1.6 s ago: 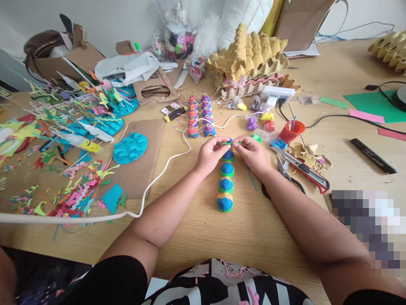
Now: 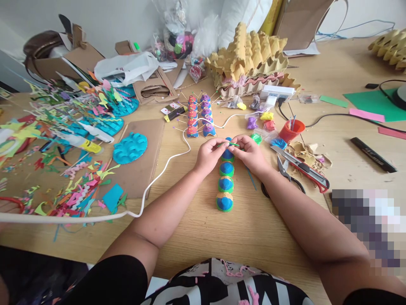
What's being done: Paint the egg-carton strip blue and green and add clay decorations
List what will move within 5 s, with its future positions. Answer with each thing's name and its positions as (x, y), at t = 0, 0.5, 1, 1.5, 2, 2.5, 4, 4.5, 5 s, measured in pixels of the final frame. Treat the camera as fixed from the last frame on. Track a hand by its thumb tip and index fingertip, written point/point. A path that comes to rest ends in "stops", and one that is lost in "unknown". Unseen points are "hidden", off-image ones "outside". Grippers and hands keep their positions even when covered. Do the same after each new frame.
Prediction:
left hand: (231, 141)/(229, 142) (230, 141)/(229, 146) (225, 138)/(228, 150) (229, 141)/(228, 139) (228, 139)/(226, 138) (225, 137)/(224, 143) (223, 142)/(225, 140) (221, 144)/(221, 144) (221, 145)/(222, 145)
right hand: (227, 148)/(232, 143) (228, 145)/(232, 145) (228, 145)/(236, 151) (233, 139)/(235, 148) (233, 139)/(235, 143) (237, 136)/(238, 148) (234, 141)/(236, 147) (232, 145)/(234, 150) (232, 145)/(235, 150)

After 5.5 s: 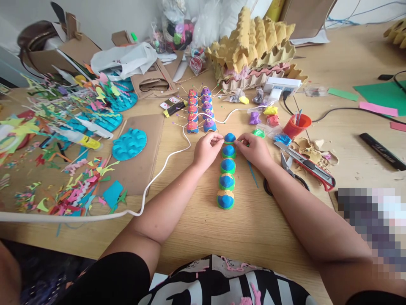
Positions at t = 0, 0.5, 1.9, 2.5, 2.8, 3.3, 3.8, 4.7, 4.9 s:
right hand: (235, 142)/(238, 145) (236, 142)/(238, 144) (235, 142)/(236, 144) (236, 141)/(237, 142) (237, 141)/(237, 141) (243, 141)/(241, 136) (241, 145)/(239, 144) stops

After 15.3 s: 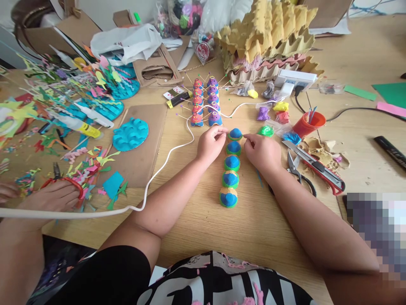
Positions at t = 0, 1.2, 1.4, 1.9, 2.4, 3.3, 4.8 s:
left hand: (223, 134)/(227, 132) (222, 135)/(227, 130) (222, 135)/(228, 129) (223, 135)/(228, 129) (224, 136)/(228, 130) (228, 131)/(227, 124) (230, 129)/(226, 122)
right hand: (248, 141)/(243, 137) (248, 142)/(242, 138) (248, 142)/(243, 138) (249, 142)/(244, 139) (246, 140)/(243, 136) (243, 133)/(252, 138) (247, 126)/(251, 138)

